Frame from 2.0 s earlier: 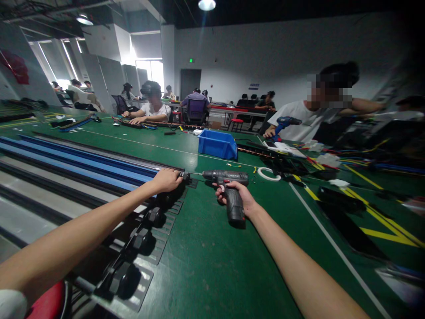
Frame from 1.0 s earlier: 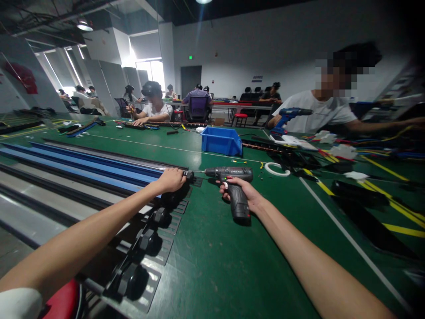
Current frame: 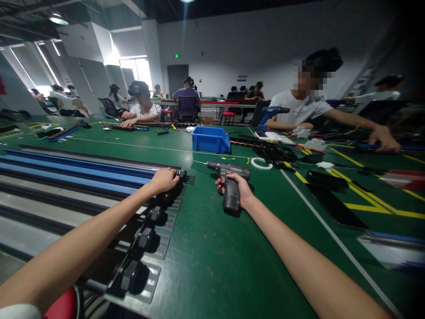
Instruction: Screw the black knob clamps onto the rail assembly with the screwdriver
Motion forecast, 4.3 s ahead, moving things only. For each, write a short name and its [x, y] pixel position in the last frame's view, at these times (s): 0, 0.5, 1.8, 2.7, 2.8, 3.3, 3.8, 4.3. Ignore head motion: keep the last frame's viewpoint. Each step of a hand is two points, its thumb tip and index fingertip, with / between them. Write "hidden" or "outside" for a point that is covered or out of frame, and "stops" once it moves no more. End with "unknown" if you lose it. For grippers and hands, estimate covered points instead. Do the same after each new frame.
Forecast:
black and red cordless screwdriver: [231, 178] [261, 184] [275, 196] [250, 208] stops
left hand: [179, 176]/[174, 177] [178, 176]/[174, 177] [183, 175]/[174, 176] [195, 183]/[199, 179] [194, 183]/[198, 180] [192, 180]/[193, 181] stops
right hand: [227, 176]/[223, 177] [258, 179]/[255, 180] [273, 192]/[268, 189] [248, 206]/[239, 209] stops

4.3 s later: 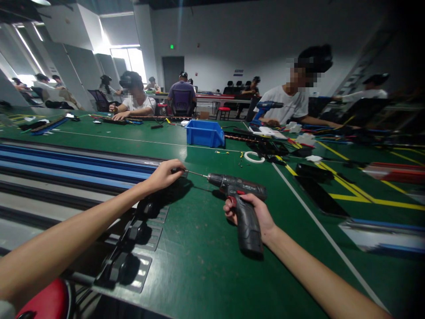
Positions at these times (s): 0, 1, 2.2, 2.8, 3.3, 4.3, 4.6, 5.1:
black and red cordless screwdriver: [242, 198] [241, 198] [231, 189] [223, 180] [221, 180] stops
left hand: [182, 172]/[186, 173] [183, 173]/[186, 174] [169, 159]/[168, 158] [172, 165]/[163, 174] stops
right hand: [239, 197]/[232, 199] [239, 197]/[233, 199] [231, 189]/[224, 190] [222, 179]/[216, 182] [219, 180]/[212, 185] [214, 180]/[212, 184] stops

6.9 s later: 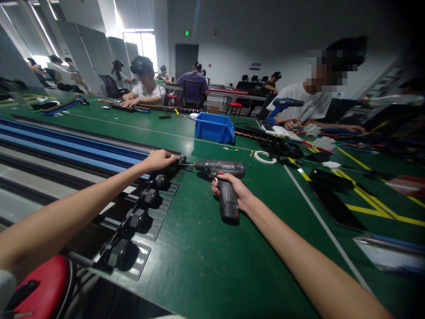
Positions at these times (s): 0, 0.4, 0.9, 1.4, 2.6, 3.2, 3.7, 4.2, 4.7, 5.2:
silver rail with black end knob: [102, 139] [100, 138] [98, 137] [97, 137] [93, 137] [90, 137] stops
left hand: [179, 157]/[169, 165] [178, 156]/[171, 163] [164, 153]/[157, 158] [156, 151]/[152, 156] [148, 147]/[142, 156] [148, 147]/[143, 155] [147, 147]/[142, 154] stops
right hand: [218, 176]/[217, 181] [221, 177]/[217, 180] [234, 167]/[224, 169] [228, 171]/[221, 173] [182, 171]/[183, 156] [180, 176]/[180, 160] [176, 178]/[176, 159] [173, 182]/[175, 160] [171, 182]/[173, 161] [173, 175]/[177, 160]

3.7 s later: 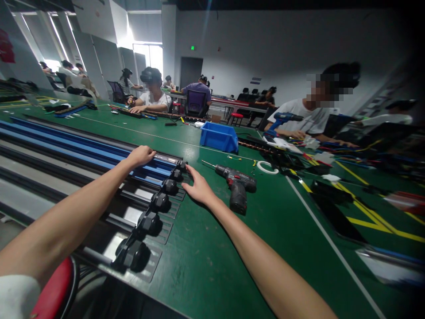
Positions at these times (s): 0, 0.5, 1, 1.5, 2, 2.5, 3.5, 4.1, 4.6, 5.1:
right hand: [184, 184]/[185, 165] [182, 187]/[184, 166] [180, 187]/[182, 167] [181, 180]/[186, 166] [184, 175]/[184, 164] [184, 175]/[184, 164] [185, 177]/[185, 164] [184, 178]/[185, 164] [185, 178]/[185, 164] [189, 174]/[188, 162]

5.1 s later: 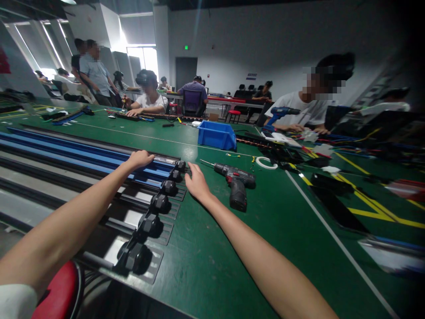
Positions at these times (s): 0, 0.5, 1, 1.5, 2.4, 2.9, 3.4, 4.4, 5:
right hand: [188, 174]/[186, 162] [96, 300]/[98, 262] [95, 297]/[100, 253] [101, 289]/[95, 257] [98, 288]/[94, 255] [99, 281]/[96, 256] [85, 297]/[101, 257] [178, 182]/[178, 179] [195, 187]/[199, 171]

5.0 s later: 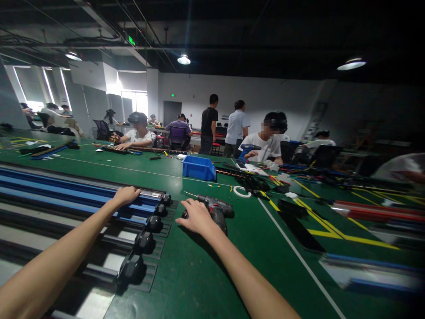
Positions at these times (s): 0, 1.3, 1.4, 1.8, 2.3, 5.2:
black knob clamp: hidden [239, 190] [240, 192] [235, 194] [237, 193] [195, 228]
right hand: [178, 221]/[182, 204] [235, 188]/[242, 188] [237, 191]/[243, 191] [231, 194]/[238, 193] [232, 195]/[241, 195] [159, 302]/outside

